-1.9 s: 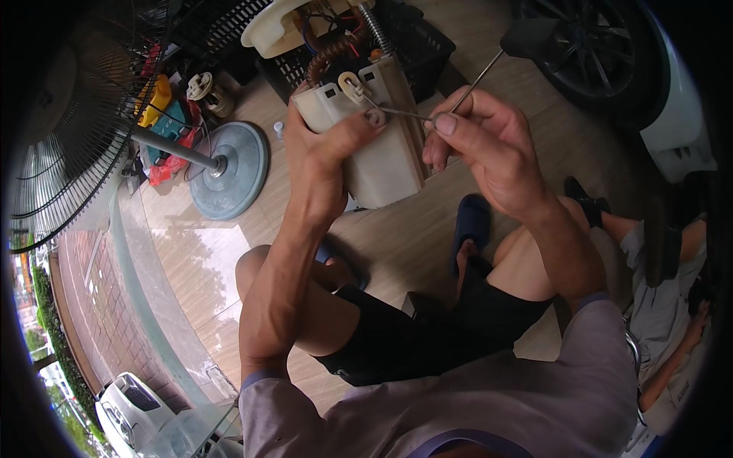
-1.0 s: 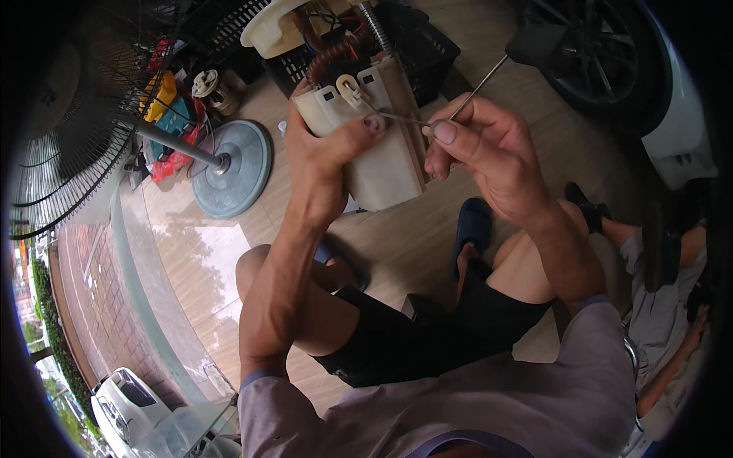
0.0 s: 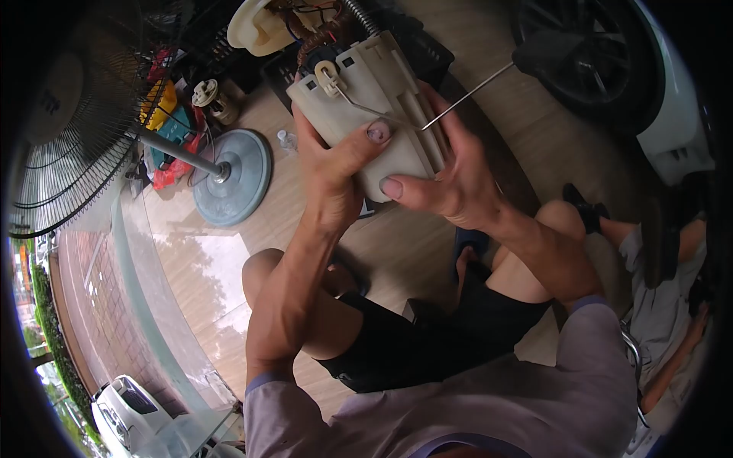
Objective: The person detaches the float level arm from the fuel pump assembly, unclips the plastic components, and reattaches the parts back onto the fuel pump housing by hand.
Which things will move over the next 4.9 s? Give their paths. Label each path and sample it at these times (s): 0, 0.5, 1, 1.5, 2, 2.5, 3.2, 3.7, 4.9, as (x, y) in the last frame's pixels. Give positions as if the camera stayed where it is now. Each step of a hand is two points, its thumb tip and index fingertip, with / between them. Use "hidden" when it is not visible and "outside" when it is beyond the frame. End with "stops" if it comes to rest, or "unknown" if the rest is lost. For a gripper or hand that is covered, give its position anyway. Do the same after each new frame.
white plastic fuel pump assembly: (350, 92) (344, 87) (343, 81) (322, 76) (311, 77) (317, 74) (317, 73) (321, 74) (324, 74)
metal float arm with black float: (444, 113) (435, 103) (450, 106) (427, 103) (418, 112) (416, 114) (413, 114) (418, 116) (421, 121)
left hand: (382, 131)/(345, 77) (374, 122)/(340, 76) (390, 122)/(304, 60) (370, 112)/(278, 59) (365, 106)/(265, 55) (370, 105)/(267, 57) (365, 106)/(266, 59) (369, 107)/(268, 58) (373, 111)/(271, 61)
right hand: (393, 188)/(400, 87) (406, 172)/(404, 81) (485, 68)/(451, 71) (465, 71)/(430, 84) (461, 80)/(425, 94) (461, 83)/(422, 96) (458, 90)/(416, 97) (448, 95)/(412, 107) (442, 105)/(413, 123)

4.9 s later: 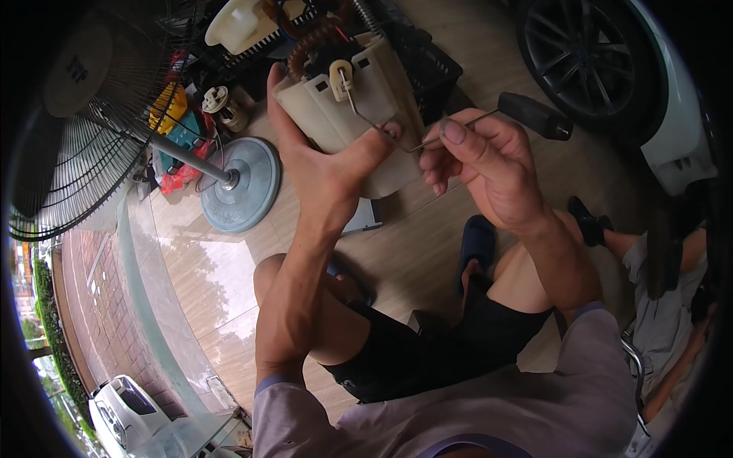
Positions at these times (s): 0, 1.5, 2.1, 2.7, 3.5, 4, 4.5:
white plastic fuel pump assembly: (341, 89) (372, 102) (372, 109) (343, 106) (313, 108) (304, 104) (303, 104)
metal float arm with black float: (435, 140) (459, 123) (455, 127) (435, 126) (394, 151) (386, 152) (378, 155)
left hand: (390, 129)/(289, 74) (312, 116)/(369, 85) (290, 108)/(363, 73) (275, 104)/(324, 66) (232, 114)/(273, 73) (218, 119)/(258, 77) (222, 116)/(263, 73)
right hand: (456, 125)/(428, 142) (477, 109)/(454, 124) (469, 121)/(448, 125) (475, 125)/(445, 128) (485, 146)/(466, 80) (493, 165)/(489, 97) (492, 165)/(491, 109)

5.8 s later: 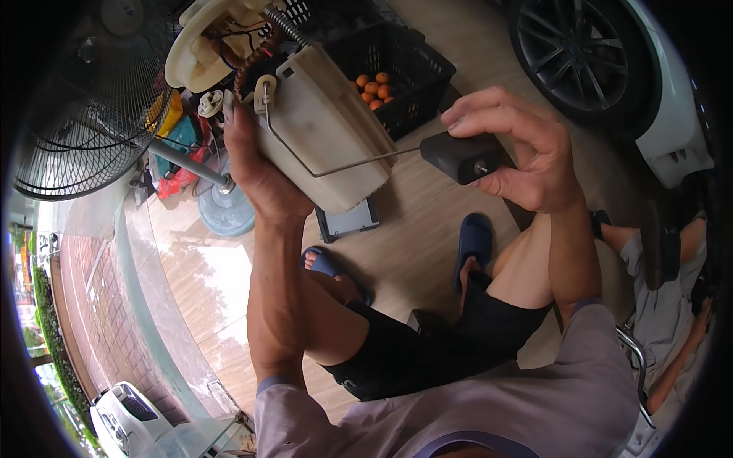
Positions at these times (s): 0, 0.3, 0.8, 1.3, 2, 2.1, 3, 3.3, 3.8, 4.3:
white plastic fuel pump assembly: (295, 105) (296, 104) (295, 102) (300, 103) (319, 108) (321, 109) (337, 114) (345, 117) (357, 119) (366, 119)
metal float arm with black float: (357, 165) (355, 164) (363, 157) (380, 135) (418, 116) (418, 117) (440, 117) (452, 115) (466, 112) (473, 110)
left hand: (216, 115)/(259, 74) (216, 115)/(259, 76) (219, 112)/(260, 72) (226, 109)/(265, 73) (257, 111)/(289, 74) (261, 113)/(291, 76) (283, 117)/(315, 88) (295, 115)/(323, 89) (311, 119)/(335, 89) (319, 118)/(345, 90)
right hand: (470, 194)/(457, 132) (473, 177)/(466, 127) (478, 161)/(477, 116) (486, 121)/(484, 79) (504, 85)/(504, 48) (506, 83)/(507, 47) (521, 72)/(525, 41) (527, 69)/(531, 40) (536, 66)/(537, 41) (542, 67)/(544, 41)

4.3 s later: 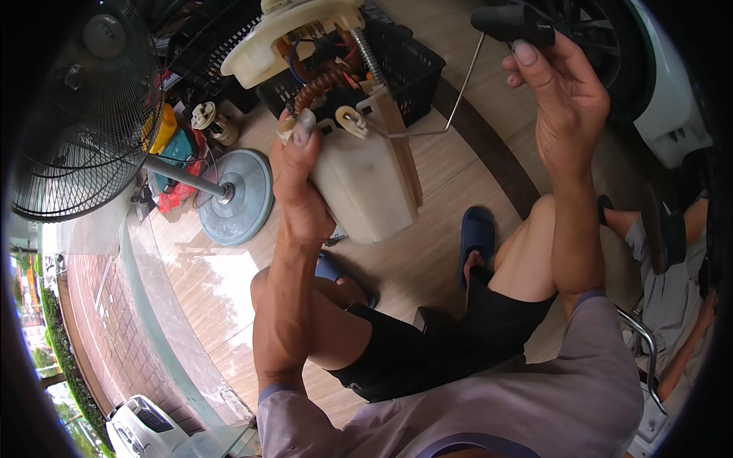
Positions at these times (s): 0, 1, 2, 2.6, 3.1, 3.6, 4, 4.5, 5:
white plastic fuel pump assembly: (344, 126) (314, 131) (310, 127) (330, 132) (378, 138) (390, 151) (395, 147) (389, 151) (373, 174)
metal float arm with black float: (456, 105) (378, 195) (371, 186) (395, 197) (440, 218) (448, 227) (454, 226) (448, 232) (440, 244)
left hand: (294, 131)/(322, 97) (259, 136)/(287, 94) (244, 129)/(278, 93) (291, 131)/(302, 92) (333, 162)/(332, 107) (332, 160)/(351, 117) (339, 157)/(353, 113) (330, 154)/(348, 109) (314, 154)/(356, 129)
right hand: (526, 54)/(526, 25) (520, 60)/(485, 47) (459, 159)/(435, 135) (428, 150)/(407, 94) (420, 223)/(381, 116) (427, 227)/(401, 132) (430, 228)/(409, 123) (422, 230)/(401, 123) (396, 222)/(388, 141)

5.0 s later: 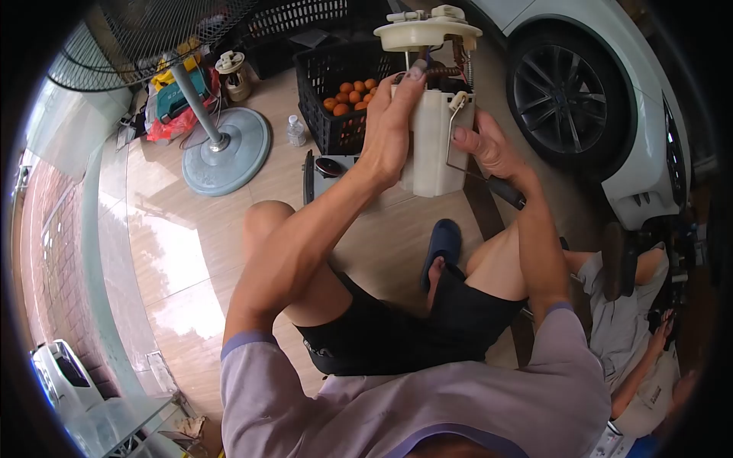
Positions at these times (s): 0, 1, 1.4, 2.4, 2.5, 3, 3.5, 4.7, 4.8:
white plastic fuel pump assembly: (433, 109) (503, 140) (505, 153) (491, 178) (496, 169) (479, 152) (463, 161) (459, 170) (459, 170)
metal float arm with black float: (465, 172) (506, 218) (501, 237) (470, 264) (477, 250) (482, 201) (472, 200) stops
left hand: (413, 73)/(424, 82) (500, 110)/(491, 97) (513, 169)/(493, 93) (486, 159)/(482, 96) (487, 145)/(481, 100) (469, 125)/(463, 126) (447, 131)/(457, 152) (439, 138)/(458, 156) (440, 139)/(458, 156)
right hand: (453, 132)/(437, 101) (511, 180)/(502, 129) (506, 207)/(510, 137) (567, 147)/(502, 104) (564, 142)/(501, 101) (511, 115)/(474, 114) (483, 127)/(455, 132) (479, 135)/(454, 141) (479, 136)/(455, 141)

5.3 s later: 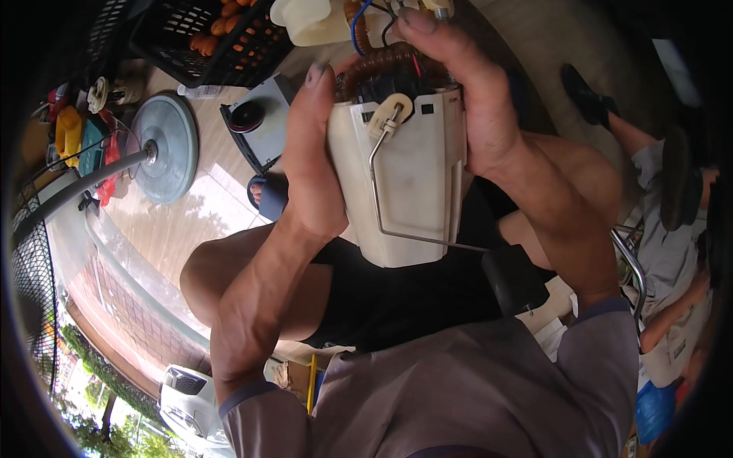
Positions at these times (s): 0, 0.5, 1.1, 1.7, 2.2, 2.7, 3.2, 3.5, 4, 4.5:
white plastic fuel pump assembly: (395, 131) (388, 136) (384, 138) (402, 129) (416, 81) (454, 40) (450, 27) (442, 21) (456, 16) (469, 15)
metal float arm with black float: (417, 238) (414, 239) (410, 241) (420, 239) (404, 188) (422, 126) (419, 129) (417, 133) (429, 142) (431, 139)
left hand: (303, 64)/(391, 58) (305, 82)/(386, 70) (299, 84)/(381, 72) (288, 52)/(367, 40) (302, 48)/(346, 42) (396, 97)/(381, 70) (392, 100)/(374, 72) (383, 110)/(373, 96) (398, 127)/(388, 113) (400, 124)/(389, 107)
right hand: (438, 5)/(353, 38) (407, 29)/(346, 75) (404, 29)/(343, 76) outside/(349, 16) outside outside (470, 8)/outside (455, 3)/outside unknown

